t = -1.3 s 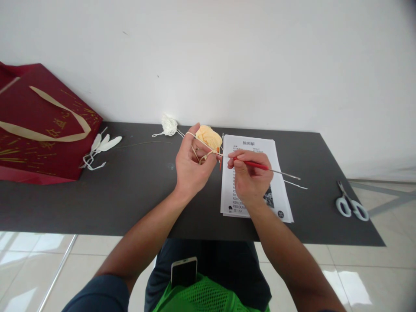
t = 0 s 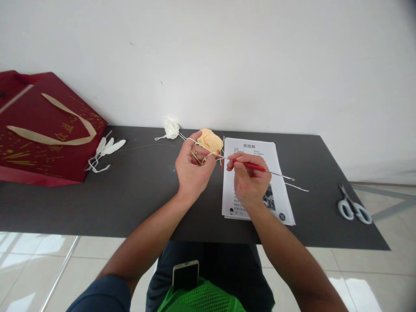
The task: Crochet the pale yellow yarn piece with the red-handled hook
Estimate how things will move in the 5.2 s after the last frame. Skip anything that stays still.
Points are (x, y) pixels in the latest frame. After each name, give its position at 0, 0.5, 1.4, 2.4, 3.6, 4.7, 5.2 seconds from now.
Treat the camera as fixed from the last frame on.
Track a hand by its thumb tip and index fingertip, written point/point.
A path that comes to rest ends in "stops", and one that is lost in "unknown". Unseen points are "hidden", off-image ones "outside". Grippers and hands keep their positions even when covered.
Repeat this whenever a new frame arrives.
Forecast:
red-handled crochet hook: (253, 166) (252, 167) (237, 183) (254, 162) (243, 153) (240, 172) (243, 157)
left hand: (216, 153)/(201, 133) (216, 154)/(203, 134) (217, 151)/(205, 136) (221, 158)/(206, 134) (220, 155)/(213, 138) (219, 151)/(202, 129) (219, 151)/(208, 132)
right hand: (235, 162)/(239, 161) (234, 162)/(237, 161) (222, 171)/(220, 165) (233, 160)/(241, 159) (236, 150)/(239, 151) (224, 165)/(225, 158) (231, 156)/(231, 152)

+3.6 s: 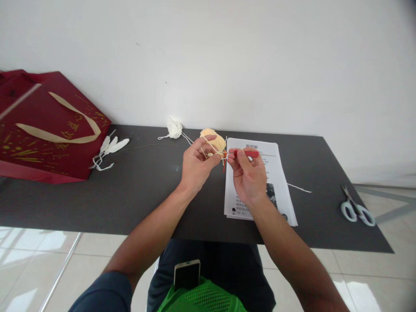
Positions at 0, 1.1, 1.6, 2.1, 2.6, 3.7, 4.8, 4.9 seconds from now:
red-handled crochet hook: (247, 153) (243, 172) (247, 158) (253, 154) (258, 155) (247, 152) (252, 156) (254, 157)
left hand: (224, 155)/(217, 138) (223, 151)/(205, 129) (223, 150)/(212, 132) (224, 155)/(211, 131) (222, 157)/(215, 135) (225, 158)/(222, 148) (224, 156)/(214, 136) (223, 156)/(213, 136)
right hand: (240, 150)/(242, 151) (227, 165)/(228, 158) (234, 156)/(234, 152) (241, 153)/(243, 151) (243, 155)/(246, 154) (243, 149)/(241, 150) (241, 152)/(242, 153) (242, 153)/(244, 154)

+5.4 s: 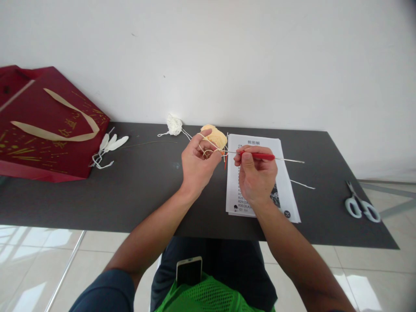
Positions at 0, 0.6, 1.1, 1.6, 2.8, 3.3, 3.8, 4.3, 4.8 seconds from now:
red-handled crochet hook: (261, 156) (242, 178) (250, 166) (254, 165) (250, 149) (253, 151) (239, 176) (249, 155) (256, 152)
left hand: (223, 151)/(213, 131) (219, 147)/(208, 134) (222, 148)/(218, 131) (223, 154)/(218, 134) (225, 152)/(222, 146) (225, 150)/(218, 128) (222, 144)/(213, 129) (222, 147)/(218, 132) (223, 152)/(216, 132)
right hand: (244, 152)/(248, 152) (226, 168)/(224, 161) (231, 161)/(234, 156) (236, 160)/(237, 160) (241, 146)/(239, 147) (241, 148)/(242, 148) (225, 168)/(227, 158) (235, 153)/(238, 148) (240, 151)/(245, 149)

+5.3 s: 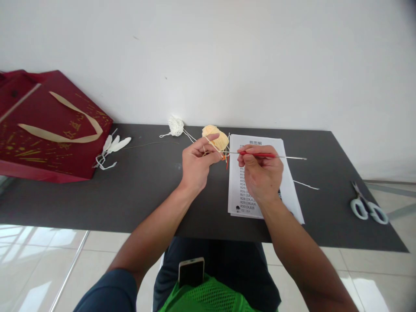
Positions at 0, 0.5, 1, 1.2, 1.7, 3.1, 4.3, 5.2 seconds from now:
red-handled crochet hook: (262, 155) (262, 154) (262, 153) (263, 154) (259, 152) (252, 152) (235, 153) (239, 151)
small pale yellow crochet piece with orange marker: (222, 155) (221, 160) (219, 162) (218, 163) (216, 164) (230, 154) (218, 154) (219, 153)
left hand: (224, 155)/(219, 136) (223, 161)/(225, 146) (221, 162)/(224, 152) (219, 163)/(224, 152) (217, 162)/(222, 156) (234, 151)/(223, 127) (220, 154)/(214, 136) (222, 152)/(214, 135)
right hand: (243, 154)/(250, 152) (245, 153)/(251, 153) (245, 154)/(251, 153) (244, 156)/(251, 154) (247, 153)/(250, 153) (244, 146)/(245, 147) (224, 150)/(227, 151) (230, 148)/(231, 148)

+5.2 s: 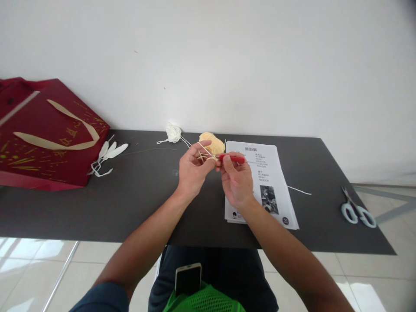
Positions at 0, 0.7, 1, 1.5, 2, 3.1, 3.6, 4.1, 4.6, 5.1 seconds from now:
red-handled crochet hook: (233, 159) (247, 160) (248, 160) (250, 163) (250, 163) (241, 181) (241, 176) (234, 183) (233, 179) (241, 159)
left hand: (217, 159)/(210, 143) (214, 159)/(208, 144) (214, 159)/(208, 143) (215, 159)/(207, 143) (215, 160)/(206, 144) (211, 157)/(203, 146) (212, 156)/(201, 147) (210, 155)/(201, 150) (213, 155)/(204, 143) (216, 156)/(209, 143)
right hand: (225, 156)/(226, 156) (236, 157)/(239, 158) (236, 158)/(241, 158) (235, 161)/(240, 160) (235, 162)/(241, 160) (224, 172)/(227, 170) (224, 169)/(231, 167) (217, 175)/(219, 171) (218, 172)/(219, 168) (228, 160)/(233, 157)

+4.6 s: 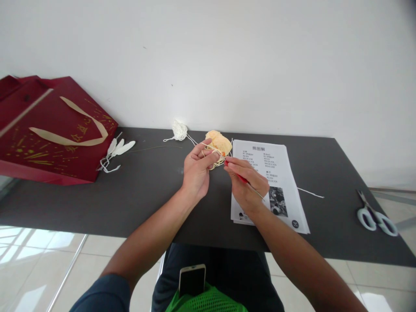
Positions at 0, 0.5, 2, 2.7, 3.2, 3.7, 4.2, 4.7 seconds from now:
red-handled crochet hook: (242, 179) (251, 158) (261, 159) (259, 158) (259, 157) (254, 156) (260, 157) (263, 167)
small pale yellow crochet piece with orange marker: (220, 155) (225, 157) (220, 167) (218, 167) (220, 168) (222, 160) stops
left hand: (221, 154)/(212, 141) (225, 155)/(217, 141) (223, 165)/(222, 147) (221, 166)/(222, 154) (222, 165)/(221, 152) (225, 157)/(219, 148) (225, 158)/(219, 145) (222, 157)/(215, 142)
right hand: (226, 171)/(228, 167) (238, 158)/(243, 156) (244, 159)/(253, 158) (240, 159)/(250, 159) (247, 158)/(254, 158) (243, 154)/(247, 156) (249, 156)/(254, 156) (243, 164)/(252, 163)

